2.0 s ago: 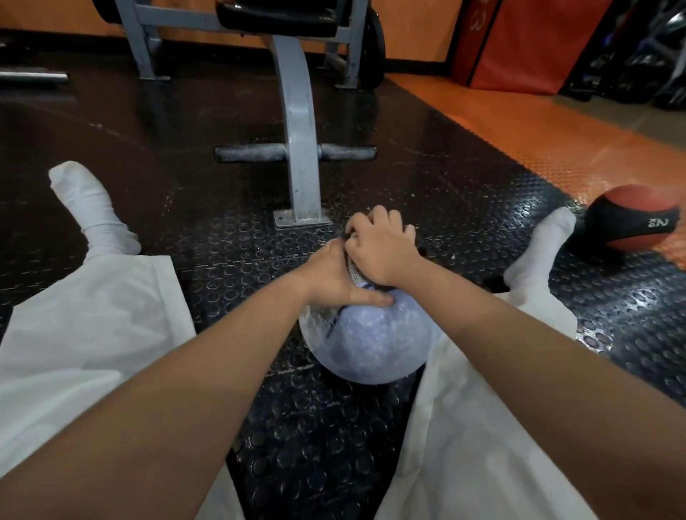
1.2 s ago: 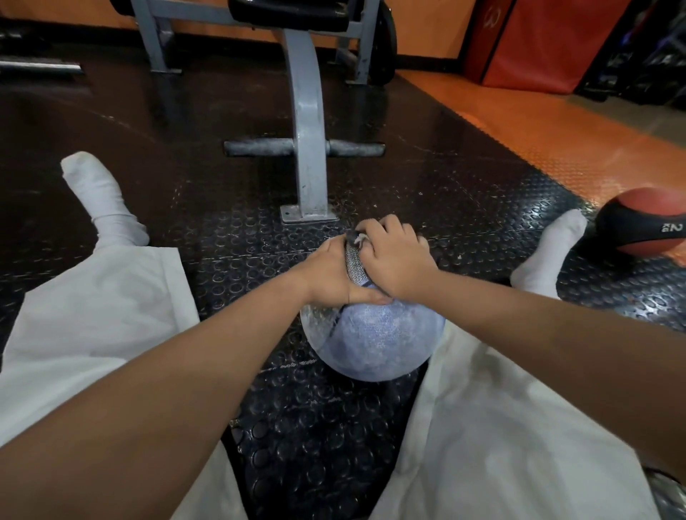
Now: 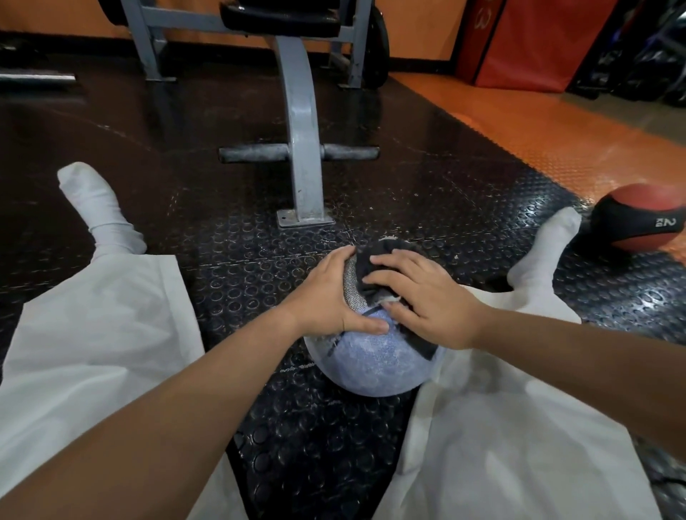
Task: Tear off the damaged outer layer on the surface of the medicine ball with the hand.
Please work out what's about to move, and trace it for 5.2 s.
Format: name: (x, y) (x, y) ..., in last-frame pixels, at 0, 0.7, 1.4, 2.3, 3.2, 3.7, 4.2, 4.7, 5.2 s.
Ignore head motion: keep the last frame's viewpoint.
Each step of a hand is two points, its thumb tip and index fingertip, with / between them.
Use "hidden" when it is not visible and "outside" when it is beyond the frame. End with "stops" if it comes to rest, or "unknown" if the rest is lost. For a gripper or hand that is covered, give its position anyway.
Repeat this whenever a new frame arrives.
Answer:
blue and gray medicine ball: (374, 325) (361, 328) (357, 327) (369, 327) (372, 322) (376, 318) (368, 321) (297, 317) (285, 313)
dark gray cloth: (394, 287) (366, 290) (358, 281) (372, 265) (356, 276) (442, 282) (430, 278) (368, 296) (325, 269)
left hand: (389, 329)/(354, 243) (356, 343)/(317, 256) (350, 342)/(324, 255) (380, 337)/(339, 250) (396, 321)/(349, 255) (301, 284)/(311, 291) (300, 311)/(327, 308) (235, 260)/(257, 272) (280, 242)/(280, 232)
right hand: (379, 297)/(363, 277) (339, 266)/(326, 261) (333, 294)/(313, 298) (362, 230)/(362, 226) (343, 252)/(336, 235) (422, 259)/(406, 272) (406, 258)/(397, 273) (355, 283)/(338, 296) (310, 238)/(309, 235)

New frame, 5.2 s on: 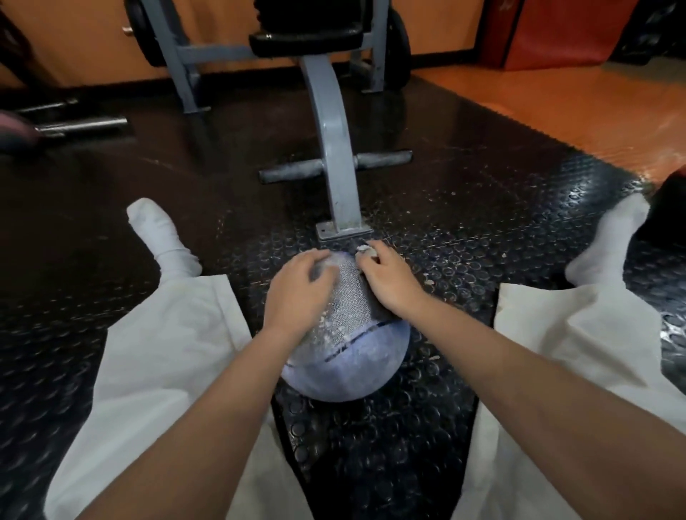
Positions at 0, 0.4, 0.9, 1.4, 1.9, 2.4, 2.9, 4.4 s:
blue and gray medicine ball: (339, 327) (339, 332) (340, 330) (335, 312) (333, 309) (333, 312) (335, 318) (346, 315)
dark gray cloth: (373, 281) (373, 278) (375, 295) (370, 271) (355, 269) (343, 236) (380, 285) (355, 237)
left hand: (329, 259)/(328, 248) (335, 266)/(341, 252) (329, 256)/(338, 246) (320, 234)/(330, 235) (316, 232)/(327, 233) (323, 236)/(333, 241) (328, 234)/(342, 237) (329, 237)/(334, 251)
right hand: (357, 253)/(354, 248) (353, 251)/(361, 257) (345, 262)/(359, 258) (333, 241)/(346, 239) (339, 230)/(339, 230) (335, 232)/(330, 233) (352, 247)/(356, 246) (348, 238)/(345, 233)

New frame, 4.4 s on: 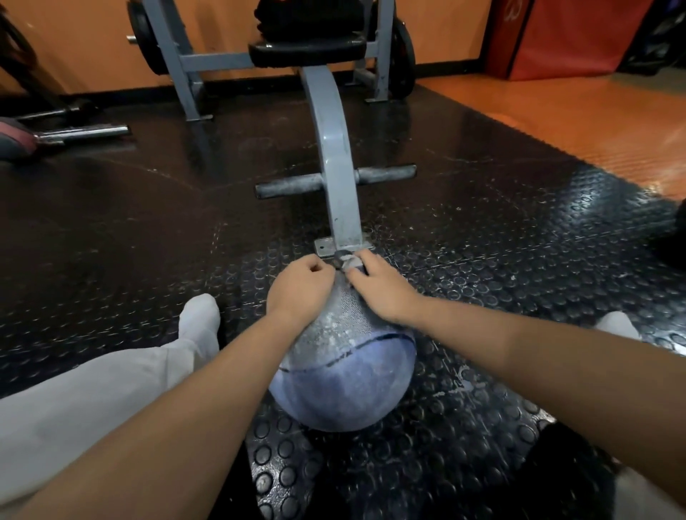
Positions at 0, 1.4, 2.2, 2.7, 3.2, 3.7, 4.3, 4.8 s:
blue and gray medicine ball: (342, 352) (340, 338) (325, 338) (328, 338) (330, 341) (332, 344) (331, 348) (343, 352)
dark gray cloth: (354, 264) (376, 253) (351, 257) (354, 266) (350, 308) (306, 321) (331, 291) (353, 298)
left hand: (325, 265)/(330, 280) (306, 252)/(314, 270) (282, 265)/(283, 277) (302, 259)/(300, 276) (315, 256)/(309, 273) (322, 261)/(314, 270) (330, 262)/(313, 273) (333, 262)/(342, 272)
right hand: (345, 266)/(343, 259) (363, 245)/(372, 254) (333, 256)/(338, 254) (338, 262)/(343, 276) (339, 307)/(340, 303) (302, 323)/(299, 316) (324, 292)/(322, 285) (341, 289)/(337, 282)

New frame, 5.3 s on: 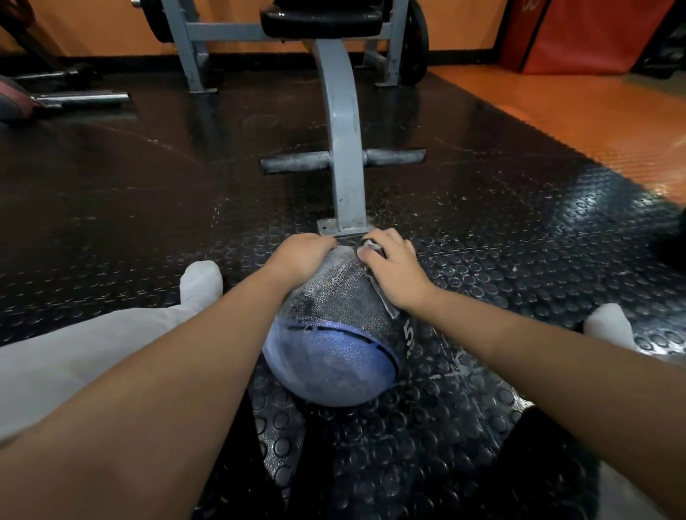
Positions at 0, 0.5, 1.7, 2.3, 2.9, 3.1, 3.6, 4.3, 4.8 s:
blue and gray medicine ball: (337, 327) (330, 327) (333, 327) (343, 324) (353, 324) (352, 323) (344, 306) stops
dark gray cloth: (378, 273) (319, 313) (374, 260) (375, 256) (375, 255) (368, 241) (407, 262) (348, 246) (386, 237)
left hand: (328, 244)/(329, 246) (311, 244)/(318, 243) (313, 240)/(309, 253) (330, 241)/(334, 241) (344, 242)/(345, 236) (330, 243)/(344, 236) (319, 234)/(325, 229) (309, 235)/(316, 228) (321, 237)/(319, 232)
right hand: (360, 243)/(353, 243) (315, 318)/(310, 315) (353, 239)/(355, 243) (365, 234)/(358, 248) (359, 231)/(355, 246) (363, 231)/(359, 242) (398, 249)/(399, 246) (341, 217)/(341, 213) (383, 235)/(379, 245)

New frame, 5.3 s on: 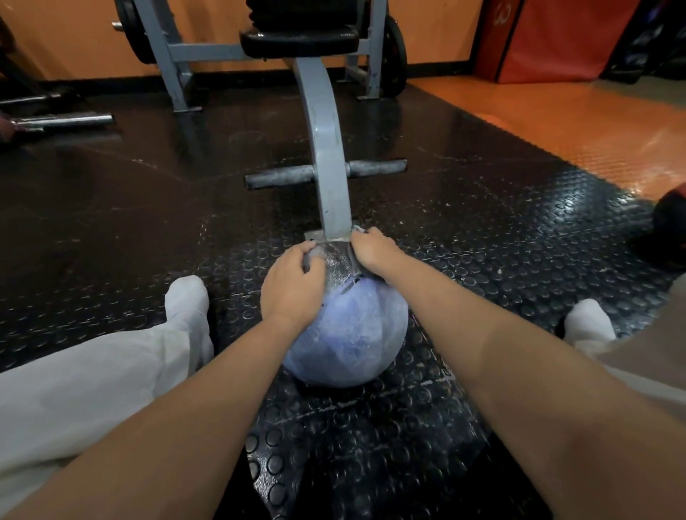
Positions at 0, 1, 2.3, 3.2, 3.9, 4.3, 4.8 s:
blue and gray medicine ball: (338, 315) (326, 351) (349, 357) (349, 359) (350, 363) (348, 356) (346, 357)
dark gray cloth: (359, 249) (337, 293) (360, 304) (351, 295) (352, 298) (361, 278) (357, 286)
left hand: (316, 248)/(312, 237) (309, 271)/(315, 260) (316, 276)/(323, 271) (314, 271)/(324, 267) (314, 277)/(331, 278) (301, 279)/(311, 268) (318, 261)/(328, 258)
right hand: (350, 231)/(361, 236) (326, 315)/(315, 289) (341, 273)/(342, 286) (343, 263)/(347, 265) (343, 268)/(348, 266) (355, 259)/(353, 275) (347, 277)/(347, 256)

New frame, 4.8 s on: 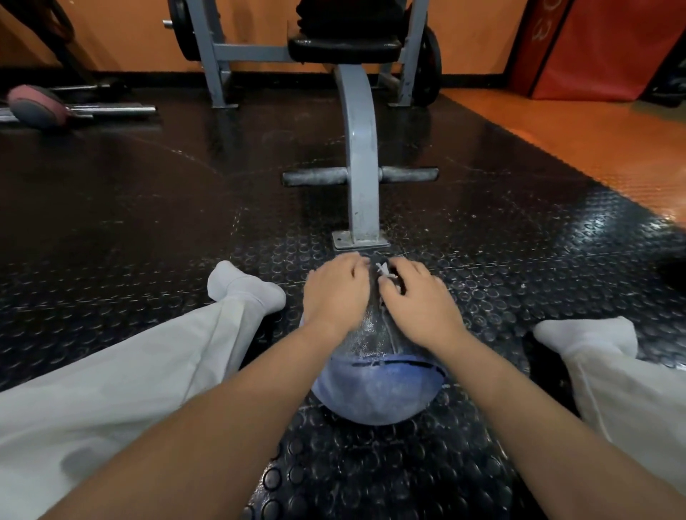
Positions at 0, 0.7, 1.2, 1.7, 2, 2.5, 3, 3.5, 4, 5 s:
blue and gray medicine ball: (374, 351) (385, 326) (384, 327) (388, 325) (382, 326) (385, 325) (390, 323) (388, 325) (383, 327) (370, 330)
dark gray cloth: (390, 284) (421, 289) (405, 290) (407, 294) (382, 293) (399, 296) (445, 307) (434, 290) (430, 292) (410, 279)
left hand: (355, 258)/(363, 256) (383, 248)/(395, 248) (371, 250)/(385, 245) (376, 247)/(389, 244) (371, 246)/(385, 245) (369, 248)/(386, 248) (367, 245)/(385, 246) (356, 251)/(375, 248) (344, 259)/(366, 254) (319, 269)/(337, 266)
right hand: (383, 275)/(382, 256) (408, 277)/(404, 266) (404, 287)/(380, 279) (415, 303)/(390, 299) (393, 298)/(366, 299) (411, 301)/(383, 304) (452, 312)/(421, 301) (415, 270)/(403, 263) (400, 253)/(409, 262) (367, 253)/(381, 258)

